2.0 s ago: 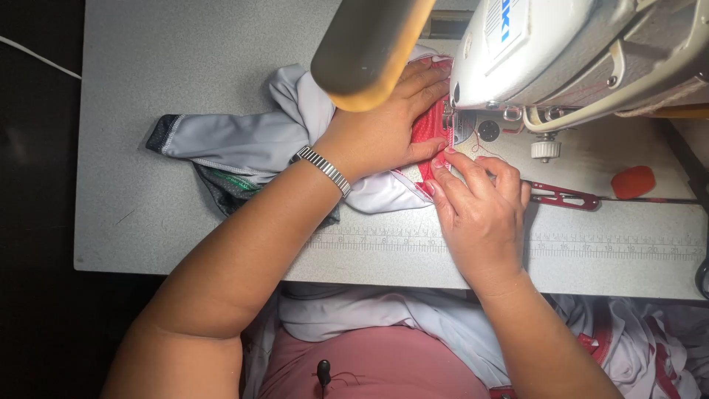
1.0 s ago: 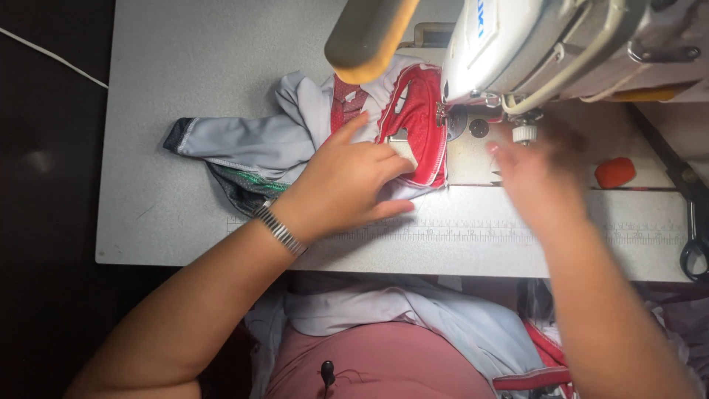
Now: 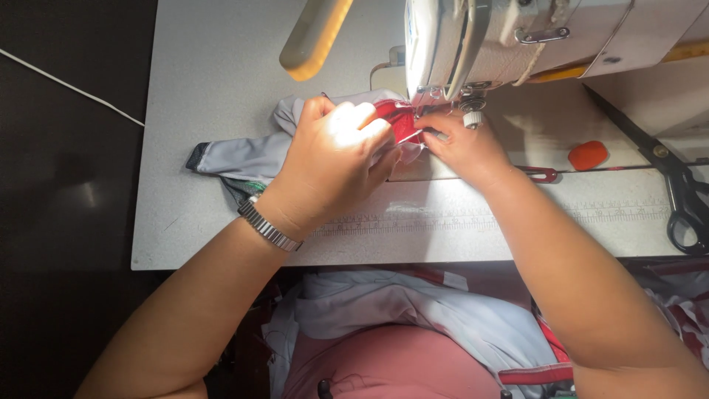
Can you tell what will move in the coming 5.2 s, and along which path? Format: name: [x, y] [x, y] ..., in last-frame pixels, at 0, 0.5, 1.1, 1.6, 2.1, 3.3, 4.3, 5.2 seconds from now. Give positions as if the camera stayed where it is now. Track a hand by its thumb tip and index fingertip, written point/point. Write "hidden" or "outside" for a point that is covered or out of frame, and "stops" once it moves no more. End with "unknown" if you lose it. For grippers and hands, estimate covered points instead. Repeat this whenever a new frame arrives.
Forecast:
gray garment with red collar band: [297, 127] [309, 114] [314, 109] [307, 117] [309, 151] [314, 148] [308, 148] [292, 140]
left hand: [395, 138]/[370, 151] [392, 167]/[367, 169] [376, 161]/[357, 165] [393, 170]/[369, 178] [417, 140]/[415, 128] [420, 150]/[411, 144] [415, 186]/[419, 152] [398, 151]/[377, 162]
right hand: [428, 136]/[416, 127] [427, 133]/[418, 126] [414, 145]/[406, 139] [420, 149]/[414, 145] [436, 123]/[431, 122] [431, 144]/[428, 143] [429, 164]/[427, 160] [427, 136]/[418, 128]

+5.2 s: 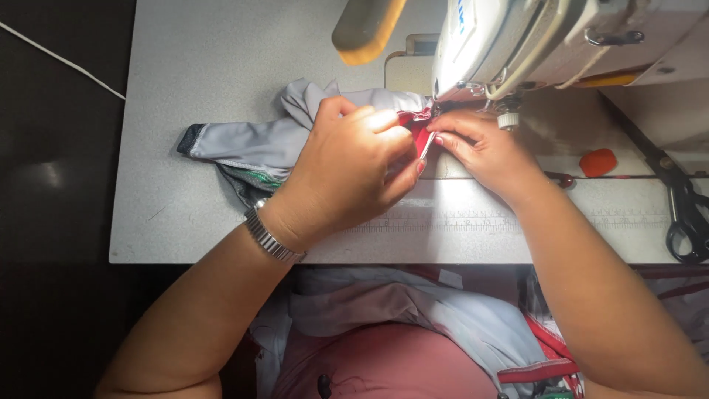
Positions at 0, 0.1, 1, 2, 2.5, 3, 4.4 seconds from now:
gray garment with red collar band: [297, 135] [299, 135] [314, 148] [319, 145] [320, 143] [320, 142] [316, 148]
left hand: [419, 157]/[396, 167] [426, 157]/[401, 165] [438, 151]/[435, 125] [419, 208]/[429, 163] [428, 205]/[429, 163] [428, 205]/[433, 164] [461, 184]/[420, 130]
right hand: [438, 138]/[428, 129] [435, 149]/[429, 141] [450, 130]/[446, 132] [430, 195]/[433, 189] [427, 195]/[430, 188] [437, 196]/[439, 190] [458, 139]/[453, 135]

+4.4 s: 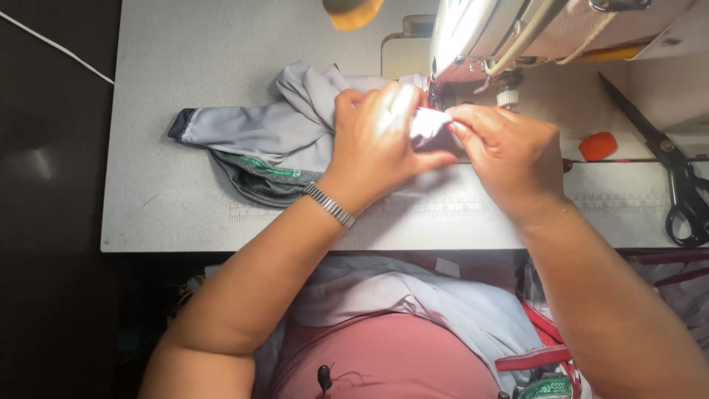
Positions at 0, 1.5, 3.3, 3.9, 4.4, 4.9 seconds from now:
gray garment with red collar band: [310, 131] [312, 130] [304, 128] [204, 113] [224, 156] [219, 162]
red thread snips: [534, 159] [534, 159] [534, 159] [534, 159] [528, 154] [383, 213]
left hand: [459, 167]/[417, 111] [422, 197]/[433, 160] [418, 85]/[404, 73] [282, 43]/[277, 29] [311, 209]/[311, 215] [308, 217]/[302, 218]
right hand: [456, 121]/[451, 116] [440, 174]/[438, 172] unknown

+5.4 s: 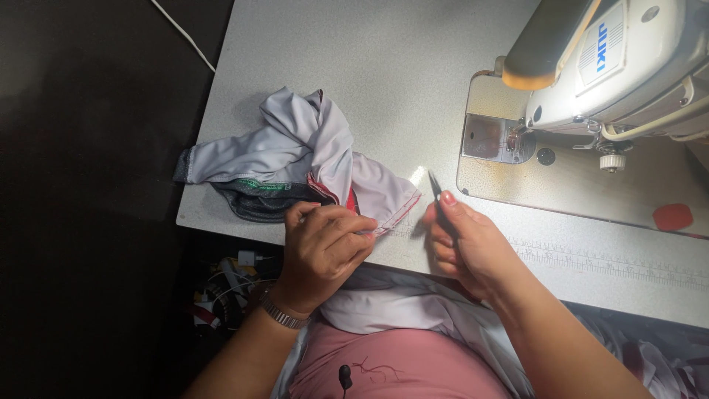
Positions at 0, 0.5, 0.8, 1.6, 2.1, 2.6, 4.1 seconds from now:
gray garment with red collar band: [307, 164] [310, 170] [316, 171] [316, 171] [316, 171] [318, 172] [402, 225]
red thread snips: [443, 211] [445, 214] [452, 237] [409, 256] [376, 248] [432, 234] [545, 213]
left hand: [378, 233]/[373, 241] [385, 259]/[391, 253] [392, 269]/[397, 267] [389, 287]/[401, 293] [393, 299]/[403, 299] [339, 208]/[319, 217] [464, 184]/[459, 189]
right hand: [445, 193]/[423, 215] [430, 212]/[432, 213] [448, 244]/[446, 218] [419, 262]/[414, 238] [389, 249]/[382, 229] [417, 239]/[427, 200] [518, 217]/[515, 201]

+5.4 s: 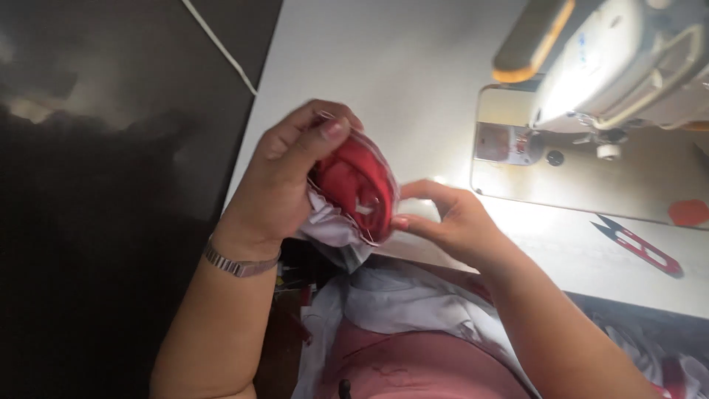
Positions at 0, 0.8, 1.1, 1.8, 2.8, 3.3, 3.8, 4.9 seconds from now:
gray garment with red collar band: [338, 211] [345, 142] [355, 81] [381, 214] [385, 183] [402, 188] [375, 171] [388, 169]
red thread snips: [636, 245] [636, 245] [636, 245] [631, 236] [498, 213] [510, 215] [533, 199] [493, 217]
left hand: [340, 126]/[346, 125] outside/[264, 10] outside [451, 192]/[437, 184] [480, 205]/[469, 174] [421, 137]/[392, 123] [469, 196]/[472, 185] [474, 213]/[453, 176]
right hand: [402, 217]/[402, 195] [388, 128]/[418, 35] [483, 4]/outside [630, 251]/[640, 225] [504, 201]/[478, 224] [477, 226]/[501, 209] [480, 213]/[498, 207] [509, 205]/[480, 225]

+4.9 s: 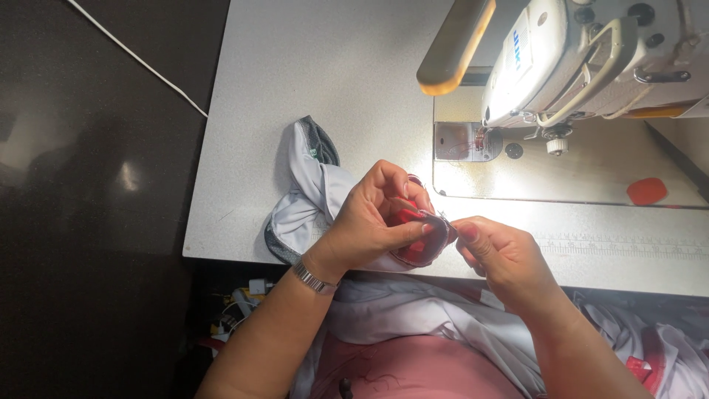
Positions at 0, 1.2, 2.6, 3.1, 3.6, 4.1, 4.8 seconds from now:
gray garment with red collar band: [332, 199] [357, 212] [318, 176] [325, 190] [308, 192] [324, 185] [349, 190]
red thread snips: [452, 232] [476, 218] [605, 203] stops
left hand: [431, 232]/[405, 194] [393, 170]/[368, 152] [312, 189]/[306, 176] [313, 205]/[313, 176] [282, 200]/[294, 188] [439, 173]/[446, 171] [455, 210]/[460, 187]
right hand: [467, 217]/[443, 238] [431, 237]/[444, 226] [572, 158]/[577, 162] [411, 210]/[418, 190] [382, 188]/[382, 182] [432, 256]/[439, 267] [462, 239]/[467, 203]

